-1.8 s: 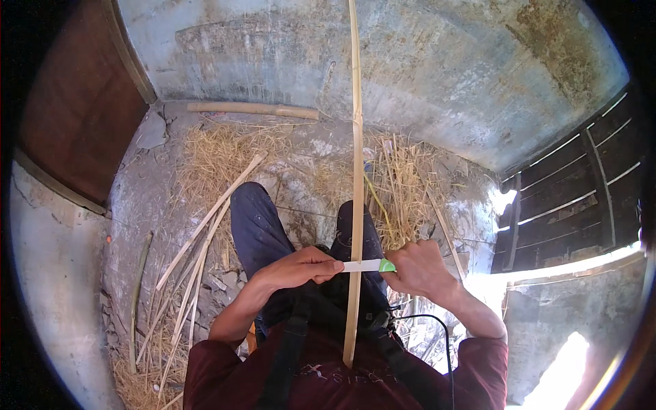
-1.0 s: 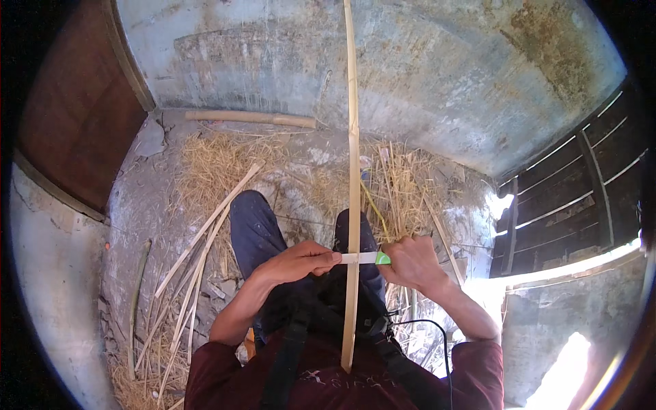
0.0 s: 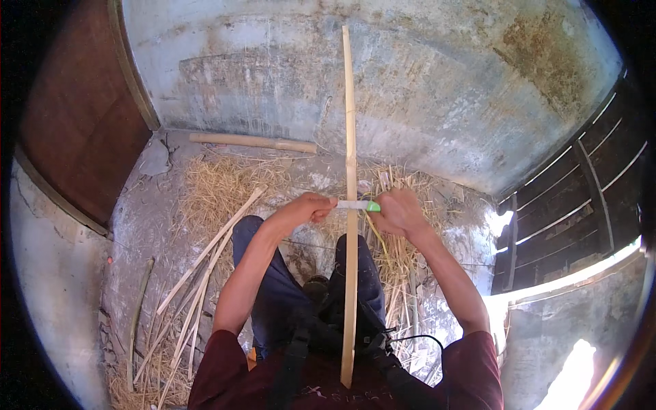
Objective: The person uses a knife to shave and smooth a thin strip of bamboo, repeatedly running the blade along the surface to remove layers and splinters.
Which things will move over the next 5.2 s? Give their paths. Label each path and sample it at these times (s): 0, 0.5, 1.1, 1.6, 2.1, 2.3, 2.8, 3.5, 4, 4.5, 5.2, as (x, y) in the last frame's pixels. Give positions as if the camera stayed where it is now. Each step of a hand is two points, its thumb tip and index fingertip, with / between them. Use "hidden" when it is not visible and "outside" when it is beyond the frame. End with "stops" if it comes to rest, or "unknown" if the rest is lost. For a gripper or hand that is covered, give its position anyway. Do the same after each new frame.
green-handled knife: (362, 205) (359, 188) (357, 174) (357, 168) (358, 164) (357, 164) (358, 161) (357, 162) (366, 167) (373, 144) (365, 152)
thin bamboo sliver: hidden hidden hidden hidden hidden hidden hidden hidden (322, 156) (304, 134) (292, 142)
left hand: (336, 200)/(317, 216) (334, 182)/(315, 195) (335, 167)/(315, 180) (335, 164)/(314, 176) (333, 156)/(308, 170) (332, 157)/(309, 173) (331, 160)/(312, 168) (329, 158)/(316, 164) (320, 164)/(321, 171) (281, 119)/(289, 125) (254, 120)/(269, 118)
right hand: (372, 212)/(384, 213) (367, 194)/(382, 195) (367, 180)/(379, 180) (367, 172)/(376, 171) (366, 171)/(371, 167) (362, 176)/(368, 170) (358, 170)/(371, 167) (360, 174)/(369, 166) (362, 165)/(371, 174) (365, 155)/(369, 161) (355, 156)/(358, 148)

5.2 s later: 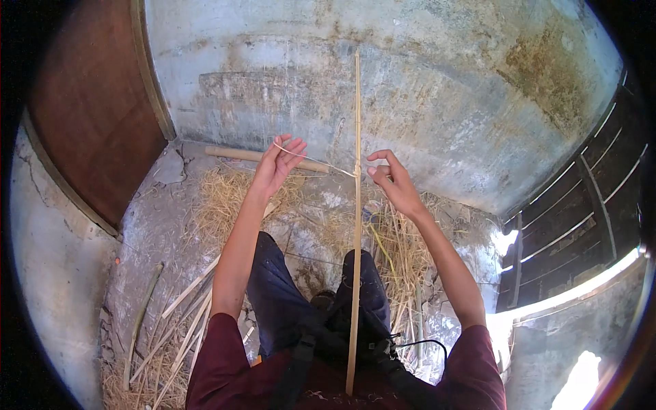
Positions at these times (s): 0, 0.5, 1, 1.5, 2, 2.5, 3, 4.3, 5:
green-handled knife: (377, 170) (363, 188) (359, 185) (380, 168) (415, 177) (418, 192) (420, 200) (422, 203) (389, 146)
long bamboo strip: (358, 211) (358, 211) (358, 211) (358, 211) (358, 211) (357, 212) (363, 212) (321, 139) (363, 145)
thin bamboo sliver: (311, 159) (303, 115) (308, 98) (266, 70) hidden hidden hidden hidden hidden
left hand: (276, 136)/(289, 136) (301, 94)/(319, 110) (313, 80)/(326, 100) (271, 56)/(285, 69) (248, 185)/(240, 177) (359, 297)/(372, 286) (363, 305)/(371, 292) (289, 240)/(308, 246) (307, 261)/(324, 267)
right hand: (369, 173)/(372, 166) (369, 195)/(375, 187) (370, 187)/(371, 185) (379, 174)/(385, 170) (414, 181)/(421, 177) (410, 194)/(414, 187) (421, 208)/(427, 197) (412, 204)/(418, 193) (377, 155)/(367, 148)

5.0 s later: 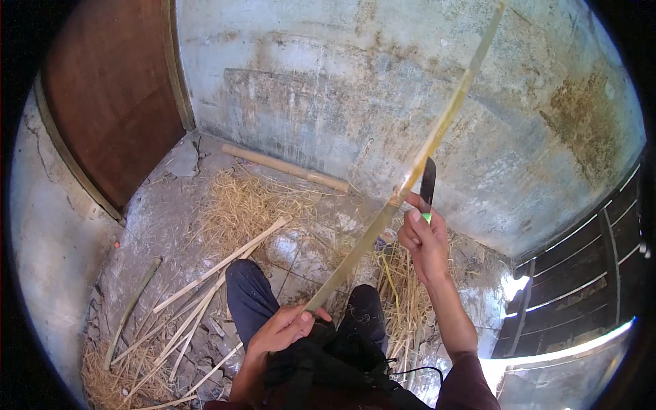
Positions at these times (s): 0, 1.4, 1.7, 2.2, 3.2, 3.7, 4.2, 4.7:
green-handled knife: (426, 199) hidden (365, 279) (352, 286) (355, 293) (356, 290) (358, 293) (359, 295)
long bamboo strip: (398, 199) (389, 215) (384, 225) (378, 234) (383, 242) (384, 239) (391, 245) (390, 245)
left hand: (309, 313)/(327, 316) (359, 287)/(361, 278) (364, 296)/(359, 288) (360, 299)/(359, 303) (358, 297)/(363, 306) (356, 297)/(359, 313) (355, 300)/(370, 303) (363, 300)/(372, 306)
right hand: (412, 210)/(400, 195) (390, 244)/(395, 225) (371, 291)/(381, 277) (359, 301)/(369, 287) (364, 305)/(370, 298) (366, 301)/(375, 299) (369, 307)/(381, 300) (368, 309)/(382, 305)

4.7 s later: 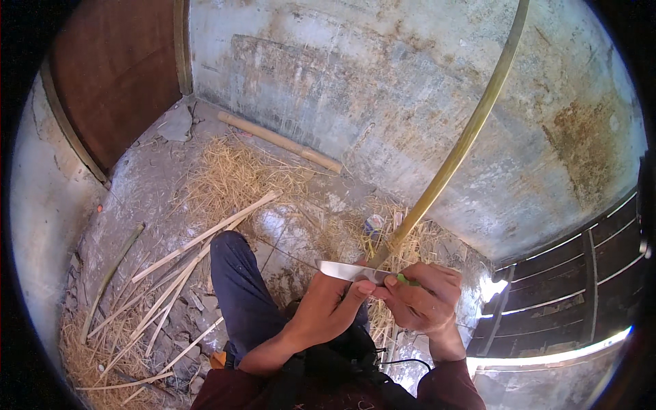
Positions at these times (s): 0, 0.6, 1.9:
green-handled knife: (367, 275) (373, 272) (385, 278)
left hand: (371, 280)/(376, 287) (350, 270)/(366, 298) (361, 288)/(386, 277)
right hand: (374, 289)/(391, 286) (377, 286)/(400, 286) (386, 292)/(410, 287)

